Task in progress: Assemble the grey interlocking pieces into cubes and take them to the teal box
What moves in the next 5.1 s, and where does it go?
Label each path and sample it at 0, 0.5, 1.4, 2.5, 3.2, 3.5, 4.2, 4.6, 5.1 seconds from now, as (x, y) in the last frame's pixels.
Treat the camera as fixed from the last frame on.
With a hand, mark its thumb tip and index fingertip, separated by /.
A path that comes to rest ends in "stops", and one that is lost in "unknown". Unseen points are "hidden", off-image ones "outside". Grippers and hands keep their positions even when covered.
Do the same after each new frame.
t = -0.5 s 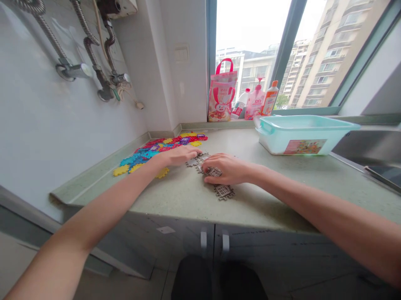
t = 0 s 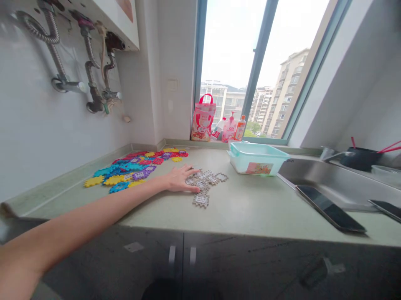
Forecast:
stack of grey interlocking pieces: (219, 178) (219, 178) (220, 178) (209, 181) (217, 175) (217, 176) (208, 183) (218, 188) (218, 188)
left hand: (199, 194)/(199, 172) (200, 179)/(201, 164) (184, 179)/(183, 174) (188, 187)/(187, 179) (201, 203)/(203, 192) (201, 204)/(202, 193) (178, 178)/(178, 172) (187, 176)/(187, 166) (195, 181)/(195, 180)

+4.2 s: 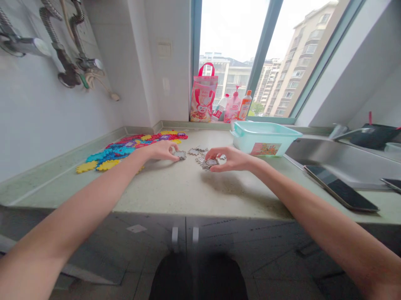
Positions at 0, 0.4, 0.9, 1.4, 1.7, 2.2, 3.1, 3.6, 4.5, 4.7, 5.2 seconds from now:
stack of grey interlocking pieces: (211, 163) (223, 169) (223, 169) (223, 169) (223, 169) (229, 168) stops
stack of grey interlocking pieces: hidden hidden hidden (209, 170) (209, 170) (207, 171) (202, 171) stops
left hand: (178, 160)/(177, 153) (186, 157)/(187, 147) (196, 162)/(196, 161) (198, 167)/(202, 165) (199, 167)/(206, 160) (204, 176)/(214, 172) unknown
right hand: (211, 170)/(206, 162) (217, 158)/(214, 153) (232, 160)/(228, 152) (223, 157)/(219, 154) (226, 157)/(223, 151) (225, 171)/(216, 165) (220, 166)/(220, 158) (216, 150)/(219, 156) (235, 161)/(222, 153) (234, 164)/(221, 157) (218, 152)/(213, 149)

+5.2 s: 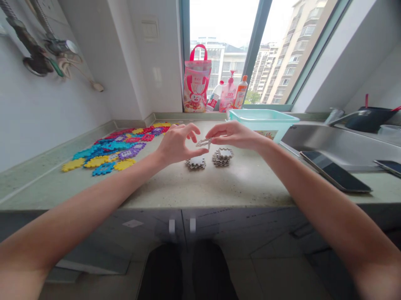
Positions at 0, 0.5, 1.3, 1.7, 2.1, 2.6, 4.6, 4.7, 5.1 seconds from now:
stack of grey interlocking pieces: (222, 157) (222, 157) (221, 157) (219, 155) (219, 141) (266, 105) hidden hidden hidden
stack of grey interlocking pieces: (195, 163) (195, 163) (195, 163) (195, 163) (195, 160) (197, 160) (324, 83) (317, 83) hidden
grey interlocking piece: (203, 143) (201, 144) (174, 146) (186, 146) (193, 154) hidden hidden hidden hidden
left hand: (206, 151)/(199, 137) (195, 149)/(196, 147) (172, 152)/(171, 146) (182, 153)/(181, 146) (191, 161)/(190, 153) (184, 141)/(183, 144) (185, 145)/(178, 139) unknown
right hand: (212, 142)/(207, 139) (206, 146)/(203, 144) (225, 165)/(214, 147) (220, 165)/(210, 155) (216, 149)/(209, 139) (257, 106)/(264, 96) (312, 76)/(318, 59) (308, 77)/(322, 62) (250, 110)/(253, 115)

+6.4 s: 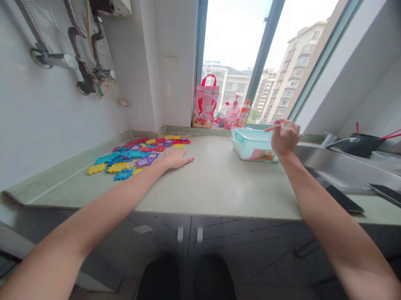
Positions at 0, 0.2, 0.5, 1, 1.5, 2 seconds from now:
purple interlocking pieces: (147, 159) (147, 159) (147, 159) (150, 159) (210, 165) (200, 162)
left hand: (194, 158)/(187, 151) (194, 159)/(187, 151) (189, 156)/(183, 152) (184, 165)/(165, 162) (227, 184)/(219, 166) (152, 144)/(144, 141)
right hand: (277, 123)/(266, 131) (264, 128)/(258, 135) (228, 150)/(234, 158) (218, 160)/(220, 164) (213, 160)/(217, 165) (212, 159)/(213, 163)

